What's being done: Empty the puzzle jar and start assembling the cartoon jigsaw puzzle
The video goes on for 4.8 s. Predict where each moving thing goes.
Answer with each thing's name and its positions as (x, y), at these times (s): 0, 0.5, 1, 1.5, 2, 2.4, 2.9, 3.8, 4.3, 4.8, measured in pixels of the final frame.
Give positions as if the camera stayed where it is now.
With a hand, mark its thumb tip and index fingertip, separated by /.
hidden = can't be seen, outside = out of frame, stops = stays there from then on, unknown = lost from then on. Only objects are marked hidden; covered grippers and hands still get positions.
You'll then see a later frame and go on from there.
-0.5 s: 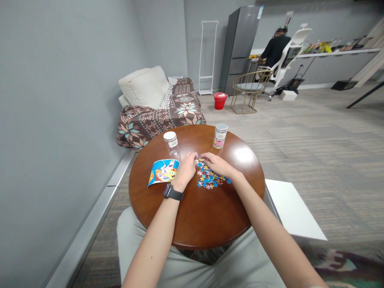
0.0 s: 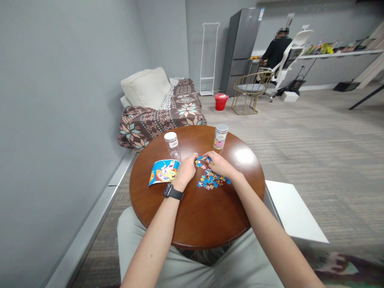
pile of colorful jigsaw pieces: (210, 178) (208, 176) (212, 175) (212, 173) (216, 171) (217, 168) (210, 169) stops
left hand: (192, 164)/(201, 160) (189, 163)/(194, 159) (198, 166)/(198, 165) (205, 177)/(206, 169) (218, 177)/(214, 171) (223, 176)/(216, 168) (196, 165)/(195, 166) (190, 165)/(199, 158) (192, 165)/(201, 157) (196, 165)/(204, 163)
right hand: (208, 163)/(201, 157) (205, 183)/(197, 162) (206, 163)/(205, 156) (208, 160)/(207, 156) (215, 154)/(210, 154) (217, 153)/(212, 154) (220, 155)/(214, 155) (216, 158)/(208, 154) (212, 161)/(204, 157) (211, 162)/(203, 163)

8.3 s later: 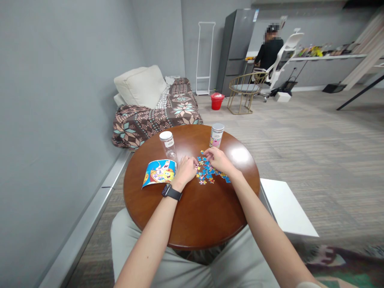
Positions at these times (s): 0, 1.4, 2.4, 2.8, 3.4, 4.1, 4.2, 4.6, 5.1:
pile of colorful jigsaw pieces: (206, 170) (206, 170) (206, 170) (208, 167) (212, 166) (212, 163) (213, 163) (207, 161) (206, 161)
left hand: (193, 165)/(197, 165) (199, 162)/(196, 159) (190, 162)/(193, 160) (203, 181)/(198, 167) (208, 173)/(209, 170) (212, 180)/(215, 172) (208, 173)/(214, 169) (218, 182)/(227, 183) (223, 183)/(228, 180)
right hand: (212, 159)/(203, 156) (210, 159)/(201, 157) (209, 157)/(203, 158) (219, 152)/(217, 153) (216, 148)/(212, 153) (217, 148)/(214, 154) stops

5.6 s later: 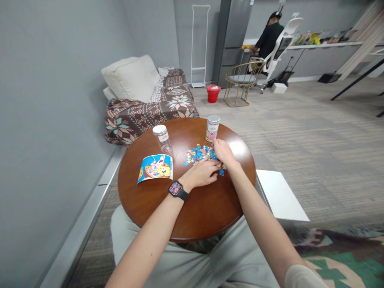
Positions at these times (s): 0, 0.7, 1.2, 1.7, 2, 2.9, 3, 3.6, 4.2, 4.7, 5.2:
pile of colorful jigsaw pieces: (202, 155) (203, 154) (210, 155) (207, 155) (202, 154) (203, 151) (208, 153) (196, 150) stops
yellow jigsaw piece: hidden hidden hidden (224, 168) (229, 170) (227, 176) (224, 175) (203, 156) (192, 145) (195, 150) (197, 149)
left hand: (216, 174)/(221, 172) (214, 169)/(220, 169) (200, 160)/(202, 154) (201, 159)/(203, 150) (211, 171)/(217, 171) (215, 169)/(215, 155) (209, 168)/(206, 151) (192, 159)/(193, 160) (195, 159)/(197, 156) (196, 150)/(193, 149) (198, 153)/(195, 150)
right hand: (215, 139)/(211, 147) (214, 139)/(210, 146) (218, 142)/(215, 141) (225, 168)/(221, 168) (230, 170)/(228, 170) (227, 177)/(221, 177) (224, 177)/(221, 176) (203, 157)/(204, 158) (192, 144)/(191, 145) (195, 148)/(198, 146) (196, 146)/(200, 146)

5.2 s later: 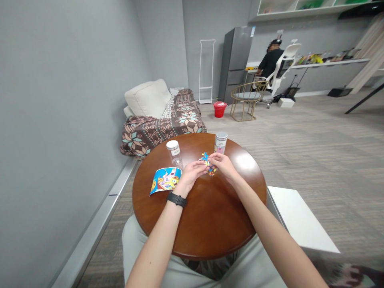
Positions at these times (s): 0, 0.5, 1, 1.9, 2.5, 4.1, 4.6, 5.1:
yellow jigsaw piece: (207, 163) (207, 164) (208, 165) (209, 164) (211, 180) (211, 180) (211, 180) (214, 183)
left hand: (208, 166)/(205, 164) (208, 166)/(205, 164) (209, 167)/(206, 166) (211, 168)/(206, 166) (210, 168)/(206, 167) (207, 179)/(213, 177) (208, 182)/(211, 178) (213, 183)/(212, 183)
right hand: (206, 160)/(209, 160) (208, 158)/(210, 159) (208, 159)/(210, 160) (207, 159)/(209, 161) (208, 161)/(209, 163) (228, 150)/(226, 154) (227, 158)/(222, 159) (226, 158)/(221, 159)

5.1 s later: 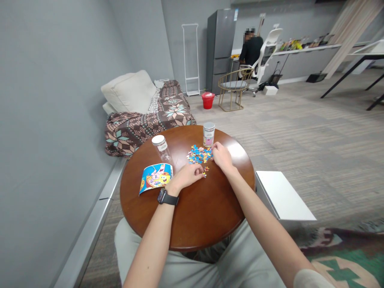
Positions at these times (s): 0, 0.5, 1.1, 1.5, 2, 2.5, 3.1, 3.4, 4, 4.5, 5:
yellow jigsaw piece: (204, 174) (206, 175) (208, 175) (210, 175) (212, 177) (209, 178) (206, 178) (206, 177) (203, 175) (195, 162) (196, 160)
left hand: (203, 174)/(202, 175) (218, 179)/(217, 180) (211, 172)/(209, 174) (200, 175)/(203, 172) (211, 179)/(210, 179) (208, 180)/(210, 179) (207, 180)/(207, 178) (203, 180)/(205, 176) (202, 176)/(202, 175) (196, 162)/(193, 160) (197, 161)/(194, 159)
right hand: (214, 149)/(211, 150) (212, 148)/(208, 151) (212, 149)/(209, 151) (219, 149)/(215, 148) (220, 149)/(215, 147) (215, 158)/(213, 156) (215, 158)/(211, 157) (212, 160)/(212, 159) (203, 156)/(202, 157) (198, 160)/(198, 158) (198, 160)/(198, 158)

